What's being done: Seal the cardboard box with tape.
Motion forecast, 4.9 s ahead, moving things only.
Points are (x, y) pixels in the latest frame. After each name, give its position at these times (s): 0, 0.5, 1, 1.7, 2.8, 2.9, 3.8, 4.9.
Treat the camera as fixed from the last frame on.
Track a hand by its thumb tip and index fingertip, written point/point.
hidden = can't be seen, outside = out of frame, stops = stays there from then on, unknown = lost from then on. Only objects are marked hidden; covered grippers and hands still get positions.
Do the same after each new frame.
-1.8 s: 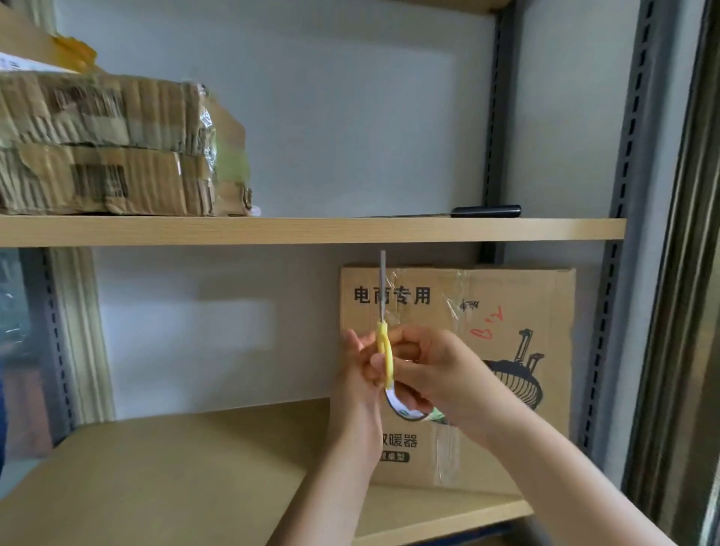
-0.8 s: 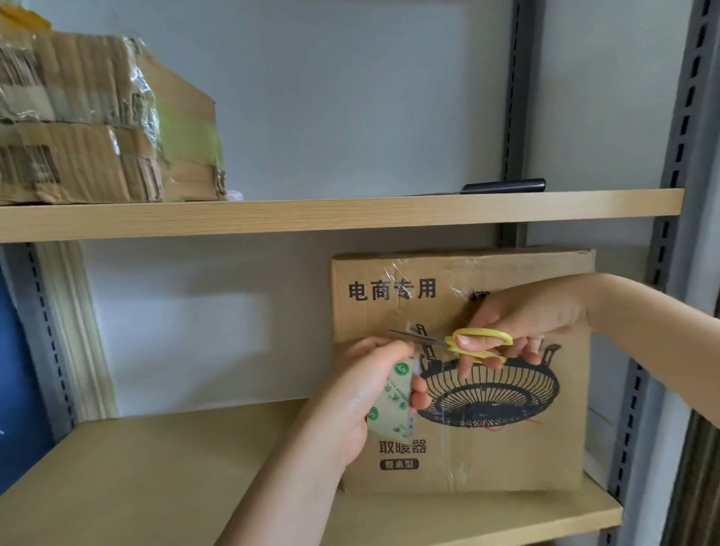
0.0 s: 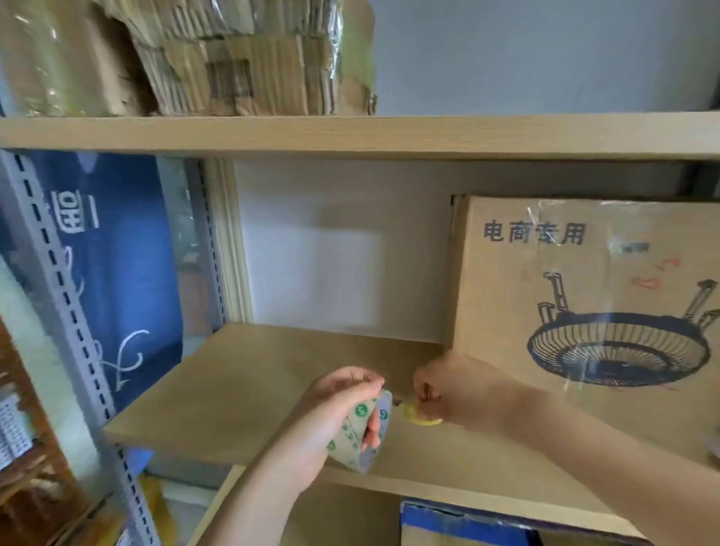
yellow-handled scissors: (416, 412) (380, 407) stops
clear tape roll with green-printed white core: (362, 430) (316, 410) (342, 414) (277, 438) (200, 528) stops
cardboard box with heater drawing: (596, 326) (596, 326) (596, 326) (596, 326) (596, 326) (596, 326) (628, 313) (578, 333)
left hand: (385, 384)/(384, 391) (336, 371)/(338, 370) (358, 375)/(363, 373) (299, 422)/(309, 392) (450, 347)/(382, 258) (504, 303)/(416, 231) (536, 331)/(499, 252) (534, 324)/(533, 295)
right hand: (412, 407)/(423, 402) (489, 273)/(491, 217) (500, 322)/(532, 261) (294, 383)/(300, 389) (423, 371)/(420, 360) (574, 332)/(568, 310) (543, 345)/(642, 275) (568, 346)/(620, 334)

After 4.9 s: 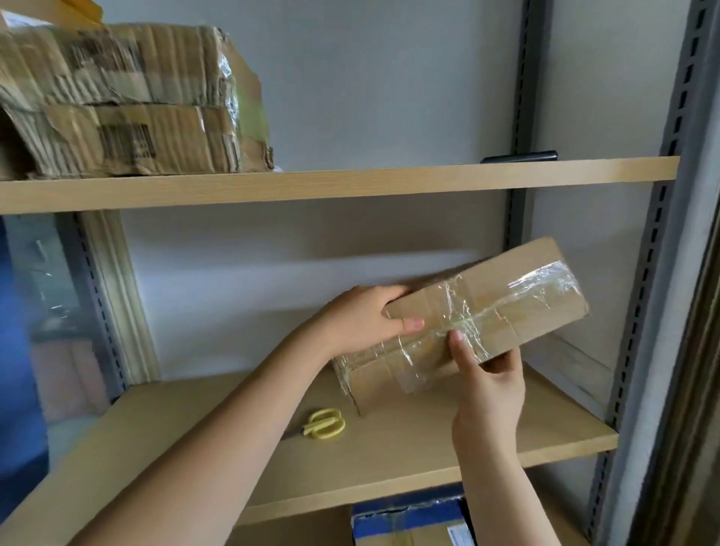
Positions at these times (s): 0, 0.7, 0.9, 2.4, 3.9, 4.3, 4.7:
clear tape roll with green-printed white core: outside outside outside (445, 508) outside outside (354, 508)
cardboard box with heater drawing: (461, 323) (479, 372) (474, 382) (474, 382) (474, 382) (491, 394) (512, 355)
left hand: (427, 323)/(423, 300) (371, 366)/(383, 345) (251, 388)/(261, 381) (450, 453)/(441, 454) (438, 545)/outside outside (396, 427)/(425, 469)
right hand: (452, 334)/(484, 318) (604, 352)/(589, 342) (552, 349)/(567, 331) (429, 377)/(423, 382) (490, 505)/(456, 385) (499, 500)/(452, 372) (500, 373)/(435, 243)

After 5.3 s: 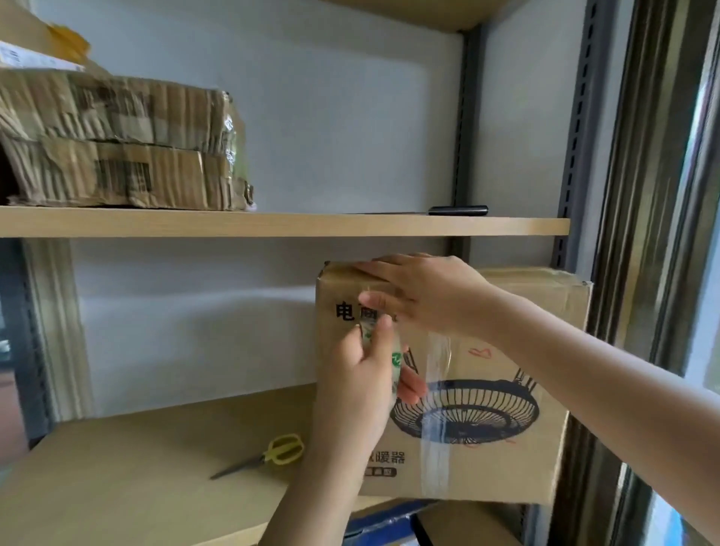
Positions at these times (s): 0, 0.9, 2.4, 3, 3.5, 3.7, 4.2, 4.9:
clear tape roll with green-printed white core: (384, 358) outside (381, 525) (394, 516) (376, 394) (376, 484) (369, 533) outside
cardboard box with heater drawing: (452, 383) (441, 376) (435, 408) (451, 382) (431, 367) (426, 362) (426, 370) (428, 390)
left hand: (388, 316)/(405, 342) outside (382, 489)/(394, 537) (402, 525)/(414, 498) (381, 370)/(398, 397) (398, 480)/(402, 495) (390, 521)/(397, 542) (383, 543)/outside
right hand: (360, 298)/(350, 260) (363, 316)/(350, 273) (421, 512)/(393, 401) (430, 444)/(386, 315) (350, 323)/(338, 257) (350, 305)/(346, 256) (353, 305)/(343, 259) (346, 302)/(338, 269)

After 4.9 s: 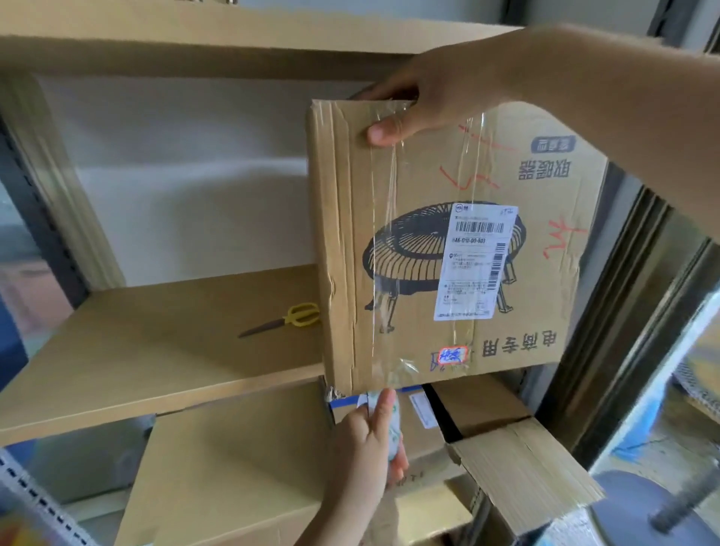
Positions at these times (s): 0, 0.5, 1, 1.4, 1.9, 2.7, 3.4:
yellow-handled scissors: (290, 319) (290, 319) (290, 319) (290, 319) (290, 319) (290, 319) (274, 322)
clear tape roll with green-printed white core: (385, 423) (384, 392) (389, 345) (409, 363) (407, 359) (409, 347) (406, 345)
cardboard box with heater drawing: (452, 245) (448, 237) (421, 260) (432, 280) stops
left hand: (395, 383)/(397, 440) (397, 357)/(394, 388) (404, 309)/(407, 328) (419, 332)/(429, 344) (432, 326)/(441, 364) (365, 351)/(386, 340) (246, 330)/(255, 334)
right hand: (360, 134)/(351, 107) (352, 135)/(352, 97) (353, 216)/(351, 194) (339, 280)/(334, 246) (337, 276)/(336, 248) (376, 299)/(353, 264) (314, 244)/(304, 236)

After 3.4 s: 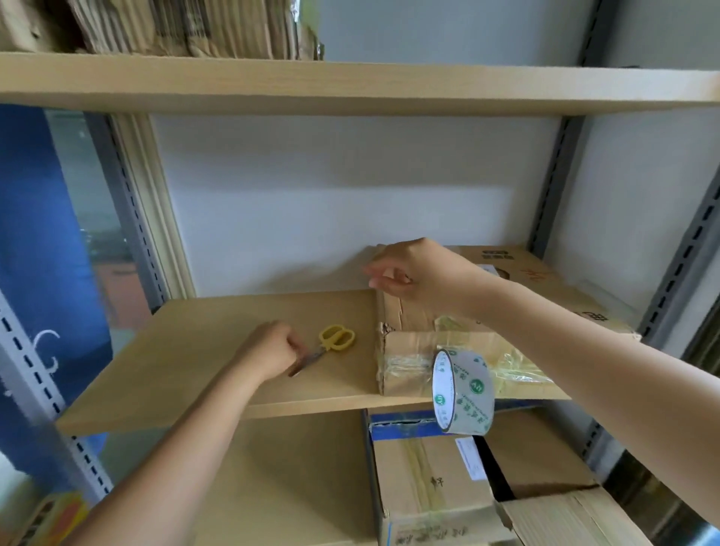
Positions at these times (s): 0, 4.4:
yellow-handled scissors: (325, 347) (428, 258)
clear tape roll with green-printed white core: (462, 391) (291, 360)
left hand: (298, 351)/(306, 356) (297, 343)/(260, 374)
right hand: (374, 276)/(364, 267) (424, 271)/(455, 268)

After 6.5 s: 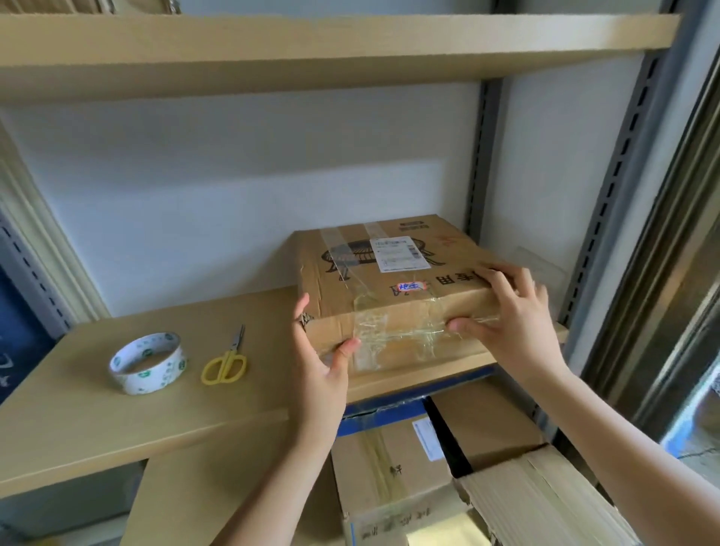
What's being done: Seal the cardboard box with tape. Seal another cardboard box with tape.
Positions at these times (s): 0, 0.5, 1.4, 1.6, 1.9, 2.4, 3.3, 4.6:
yellow-handled scissors: (228, 361) (220, 431) outside outside outside (199, 543) stops
cardboard box with heater drawing: (399, 293) (389, 282) stops
cardboard box with blue stripes: (441, 450) (441, 450) (441, 450) (441, 450) (441, 450) (441, 450) (474, 425) (446, 477)
left hand: (356, 339)/(312, 298) (259, 351)/(235, 329) outside/(195, 521) outside outside/(199, 545) (273, 488)/(279, 462) (452, 472)/(416, 431) (375, 457)/(338, 440)
right hand: (449, 323)/(477, 270) (449, 270)/(456, 227) (214, 537)/outside (221, 541)/outside (238, 542)/(229, 545) outside (474, 474)/(468, 419) (481, 443)/(479, 407)

